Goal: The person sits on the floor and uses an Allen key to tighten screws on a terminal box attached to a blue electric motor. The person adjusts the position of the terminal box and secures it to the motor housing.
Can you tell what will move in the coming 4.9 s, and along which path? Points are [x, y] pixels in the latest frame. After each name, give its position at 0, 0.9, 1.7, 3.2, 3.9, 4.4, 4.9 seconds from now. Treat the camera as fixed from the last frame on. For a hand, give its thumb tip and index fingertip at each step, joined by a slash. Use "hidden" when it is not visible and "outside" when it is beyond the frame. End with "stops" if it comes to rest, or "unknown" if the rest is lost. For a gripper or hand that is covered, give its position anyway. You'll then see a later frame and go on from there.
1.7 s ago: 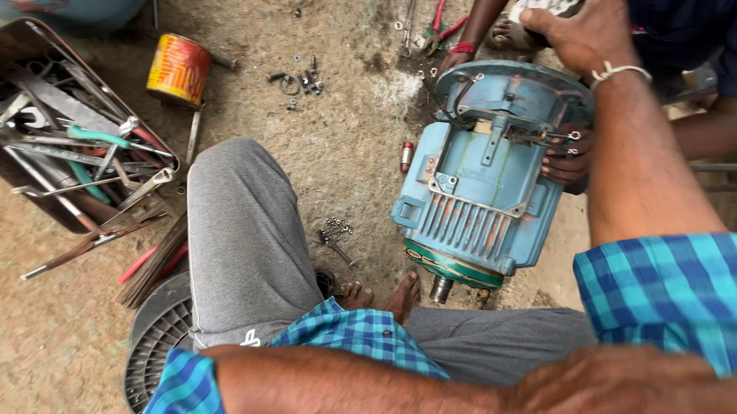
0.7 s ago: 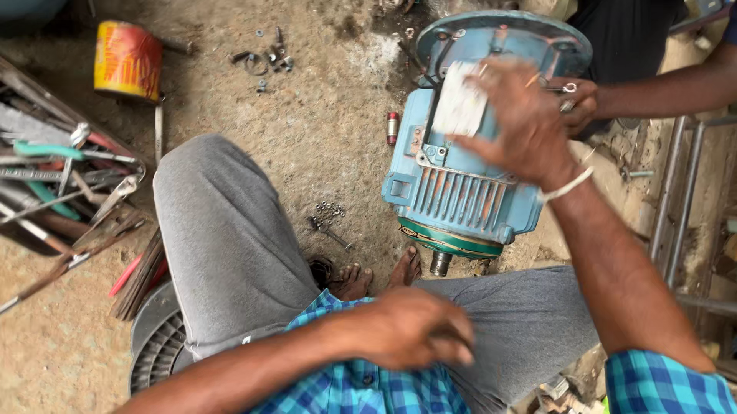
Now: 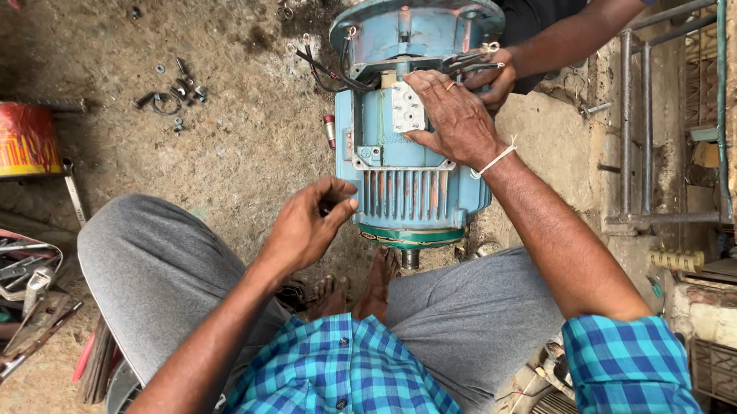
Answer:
white terminal block: [410, 107] [397, 112] [397, 110] [391, 112] stops
left hand: [352, 206]/[347, 197] [273, 184]/[274, 184] [309, 202]/[304, 210] [168, 181]/[166, 178] [330, 258]/[322, 250] [340, 276]/[329, 267] [343, 268]/[330, 252]
right hand: [407, 141]/[405, 78] [394, 145]/[398, 79] [393, 140]/[402, 89] [385, 141]/[395, 88] [380, 139]/[391, 85] [377, 138]/[389, 82] [375, 137]/[389, 79]

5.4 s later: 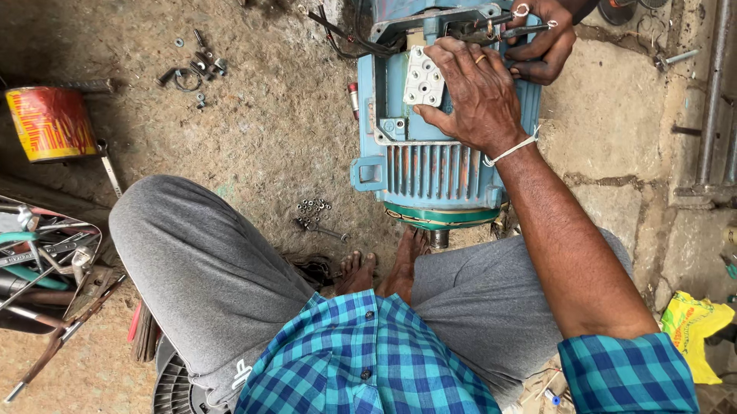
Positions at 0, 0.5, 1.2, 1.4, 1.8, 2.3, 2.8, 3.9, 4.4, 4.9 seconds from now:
metal Allen key: hidden hidden hidden hidden hidden [309, 1] [322, 3] hidden [381, 98] [359, 104]
left hand: [380, 243]/[362, 237] [255, 106]/[246, 103] [307, 147]/[301, 145] [290, 115]/[297, 120] [344, 0]/[343, 5] outside/[349, 8] [345, 25]/[353, 39] [378, 92]/[370, 73] [371, 108]/[379, 88] [360, 112]/[357, 104]
right hand: [412, 109]/[426, 43] [415, 110]/[432, 29] [414, 112]/[429, 34] [413, 112]/[427, 33] [408, 109]/[424, 28] [407, 112]/[423, 30] [408, 111]/[426, 30] [415, 117]/[433, 41] stops

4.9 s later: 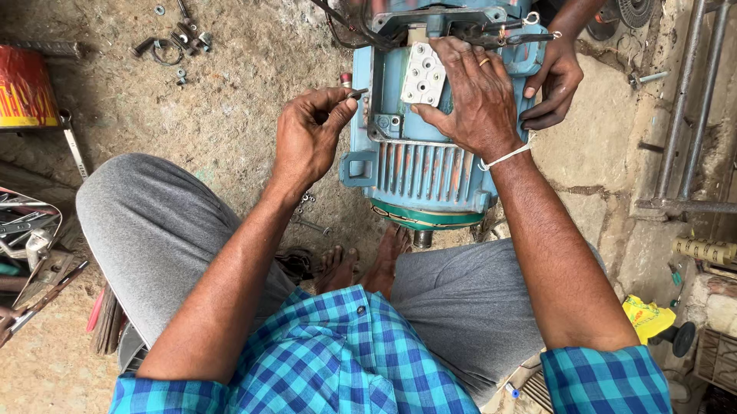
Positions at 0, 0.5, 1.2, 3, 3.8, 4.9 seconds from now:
metal Allen key: [352, 95] [346, 106] [412, 80] [273, 125] [280, 123] [272, 119]
left hand: [353, 104]/[351, 95] [355, 104]/[356, 98] [410, 88]/[408, 76] [272, 125]/[279, 110] [290, 119]/[286, 103] [274, 118]/[265, 101]

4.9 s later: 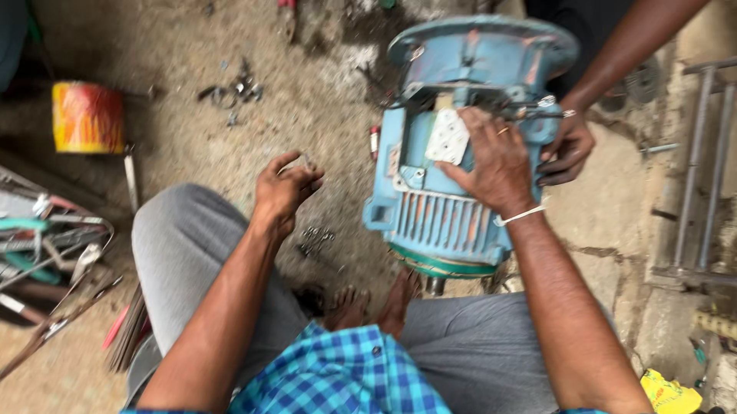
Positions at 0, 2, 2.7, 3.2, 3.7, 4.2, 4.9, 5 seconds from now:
metal Allen key: [309, 166] [223, 163] stops
left hand: [308, 164]/[301, 148] [293, 254]/[289, 251] [420, 131]/[416, 126] [451, 134]/[450, 122] [443, 137]/[441, 127] [440, 130]/[419, 107] [449, 144]/[444, 127] [457, 155]/[442, 130]

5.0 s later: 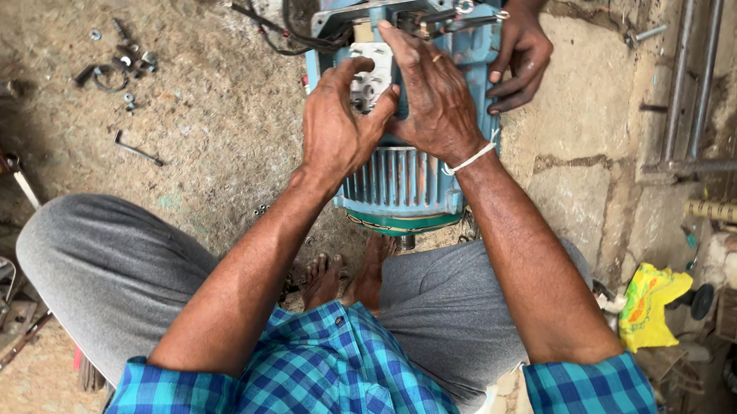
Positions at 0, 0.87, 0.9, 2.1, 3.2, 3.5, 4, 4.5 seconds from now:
white terminal block: [371, 76] [363, 64] [364, 64] [388, 61] stops
left hand: [390, 93]/[367, 64] [364, 67]/[356, 58] [365, 68]/[357, 57] [383, 63]/[379, 51] [388, 53]/[378, 45] [377, 59]/[376, 52] [386, 55]/[376, 53] [385, 51]/[377, 49]
right hand: [375, 106]/[390, 32] [433, 61]/[431, 50] [433, 61]/[431, 47] [408, 66]/[408, 50] [406, 67]/[407, 51] [411, 68]/[407, 50] stops

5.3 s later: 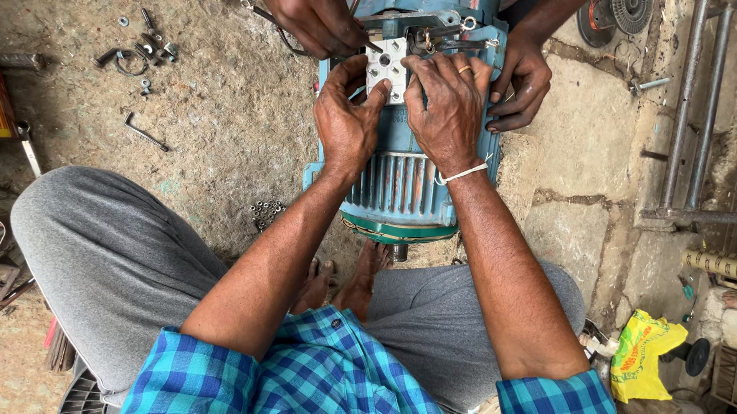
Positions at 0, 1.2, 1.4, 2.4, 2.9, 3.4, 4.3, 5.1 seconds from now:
left hand: [388, 83]/[363, 60] [393, 85]/[368, 67] [394, 85]/[366, 68] [397, 89]/[376, 62] [402, 83]/[384, 53] [411, 97]/[382, 53] stops
right hand: [413, 78]/[409, 61] [417, 79]/[411, 64] [418, 78]/[412, 63] [398, 75]/[386, 58] [394, 58]/[393, 31] [396, 54]/[402, 29] [402, 54]/[408, 33] [407, 59]/[409, 28]

